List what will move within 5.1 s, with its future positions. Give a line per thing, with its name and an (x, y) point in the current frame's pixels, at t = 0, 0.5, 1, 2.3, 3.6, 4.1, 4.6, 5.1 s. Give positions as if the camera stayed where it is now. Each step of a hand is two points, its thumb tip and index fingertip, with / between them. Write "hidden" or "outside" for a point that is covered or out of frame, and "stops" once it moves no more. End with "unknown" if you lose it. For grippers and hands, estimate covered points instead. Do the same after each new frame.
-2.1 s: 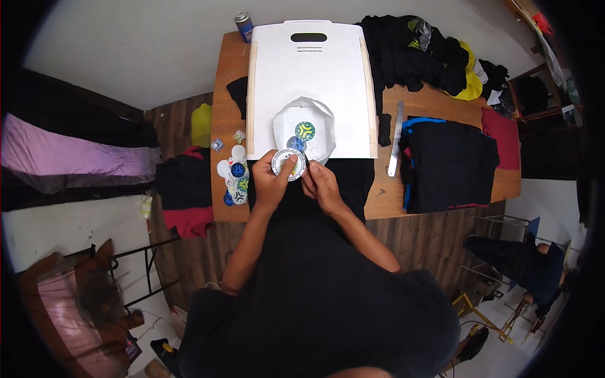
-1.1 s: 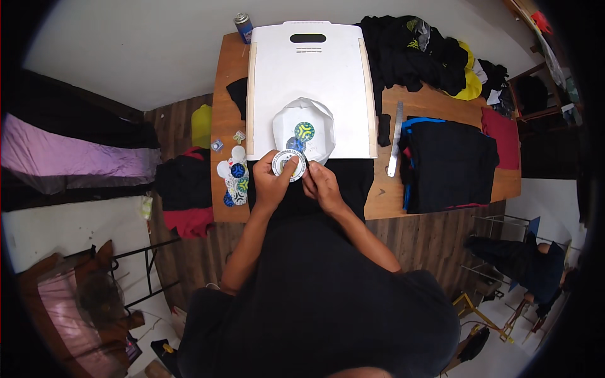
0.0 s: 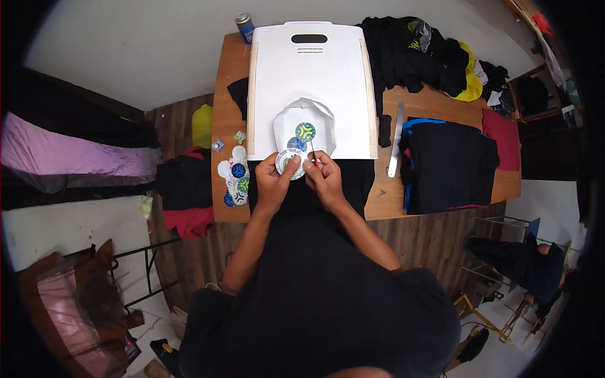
right hand: (302, 160)/(302, 158) (312, 159)/(297, 169) (310, 160)/(298, 173) (310, 159)/(298, 173) (310, 158)/(299, 171) (310, 158)/(300, 172) (312, 156)/(302, 167) (307, 158)/(299, 162)

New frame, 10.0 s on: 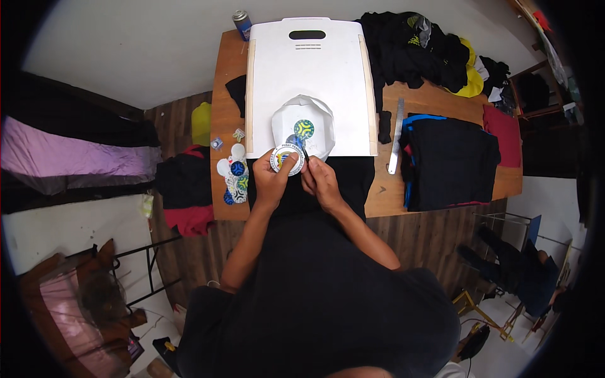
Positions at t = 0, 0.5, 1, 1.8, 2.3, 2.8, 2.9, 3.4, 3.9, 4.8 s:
white round logo patch: (287, 160) (285, 157) (256, 176) (235, 179) (236, 179) (236, 179) (236, 179) (236, 179) (236, 179) hidden
blue and black round patch: (229, 197) (229, 197) (229, 197) (229, 197) (229, 197) (222, 194) (222, 194) (217, 193) (209, 166) (243, 145)
red-handled thread snips: (307, 157) (313, 153) (309, 162) (298, 176) (282, 176) (274, 183) (274, 181) (282, 170) (347, 134) (281, 152)
white paper tray with printed logos: (302, 128) (302, 128) (302, 128) (302, 128) (302, 128) (302, 128) (302, 128) (302, 128) (315, 131) (270, 129)
left hand: (291, 151)/(291, 150) (289, 150)/(289, 148) (256, 169)/(256, 164) (229, 178)/(227, 173) (224, 196)/(215, 188) (225, 198)/(218, 186) (225, 198)/(218, 187) (217, 195)/(212, 191) (208, 169)/(204, 168) (239, 149)/(239, 141)
right hand: (311, 155)/(299, 168) (315, 152)/(303, 163) (311, 161)/(301, 173) (300, 177)/(292, 188) (282, 176)/(275, 186) (273, 184)/(267, 193) (273, 183)/(267, 191) (284, 168)/(277, 176) (331, 137)/(341, 138) (260, 148)/(271, 150)

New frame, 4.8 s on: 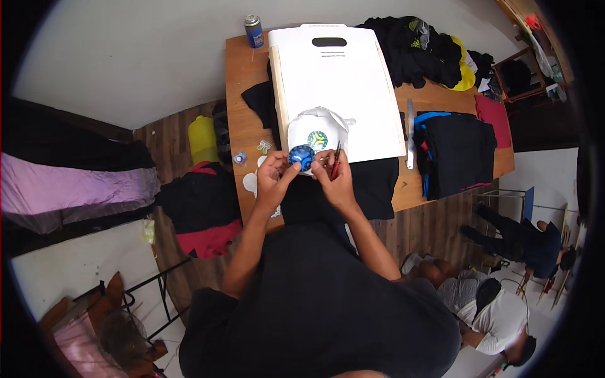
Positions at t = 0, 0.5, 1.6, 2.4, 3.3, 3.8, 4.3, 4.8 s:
red-handled thread snips: (337, 161) (336, 159) (319, 165) stops
left hand: (294, 162)/(290, 153) (292, 158)/(292, 162) (297, 158)/(295, 164) stops
right hand: (314, 159)/(325, 160) (321, 160)/(323, 166) (324, 164)/(310, 174) (324, 165)/(312, 176) unknown

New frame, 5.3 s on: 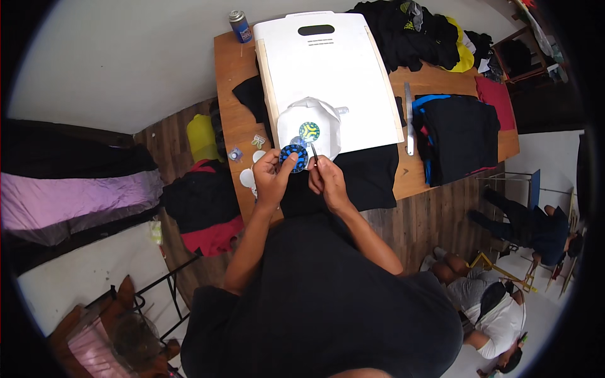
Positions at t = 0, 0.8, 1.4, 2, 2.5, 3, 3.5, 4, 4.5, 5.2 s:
blue and black round patch: (293, 158) (292, 158) (294, 158) (294, 158) (293, 158) (296, 160) (298, 161) (297, 162) (295, 161) (308, 160)
left hand: (289, 152)/(288, 156) (290, 153)/(290, 155) (292, 155)/(291, 155) (292, 156)/(291, 156) (292, 156)/(291, 157) (293, 155)/(292, 156) (297, 154)/(296, 155) (296, 155)/(296, 157) (296, 154)/(294, 157) (209, 232)/(200, 221)
right hand: (318, 155)/(306, 166) (318, 158)/(301, 167) (316, 161)/(303, 173) (315, 161)/(303, 174) (316, 160)/(303, 173) (318, 156)/(306, 163) (307, 163)/(307, 163) (325, 155)/(309, 165) (319, 162)/(305, 174) (314, 157)/(315, 157)

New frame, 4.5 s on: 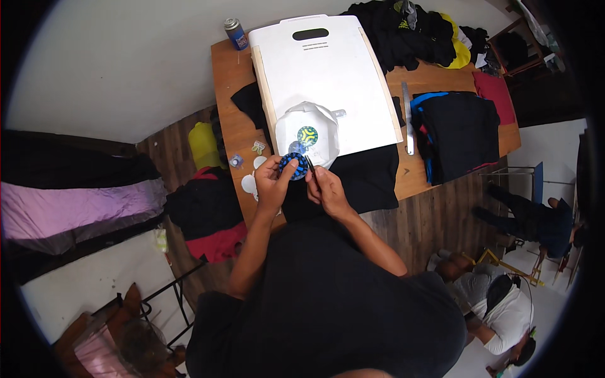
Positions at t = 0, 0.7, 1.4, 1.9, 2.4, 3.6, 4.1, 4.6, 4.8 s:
blue and black round patch: (293, 166) (307, 165) (273, 195) (266, 191) (271, 190) (272, 190) (274, 188) (265, 182) (271, 186)
red-handled thread snips: (311, 166) (325, 159) (280, 189) (274, 185) (279, 184) (279, 183) (281, 181) (272, 176) (279, 178)
left hand: (294, 159)/(292, 162) (206, 238)/(197, 228) unknown
right hand: (317, 166)/(303, 178) (312, 161)/(313, 161) (271, 193)/(277, 192) (264, 187)/(269, 186) (267, 187)/(272, 187) (270, 187)/(275, 187) (274, 185)/(278, 187) (265, 179)/(269, 182) (270, 180)/(273, 181)

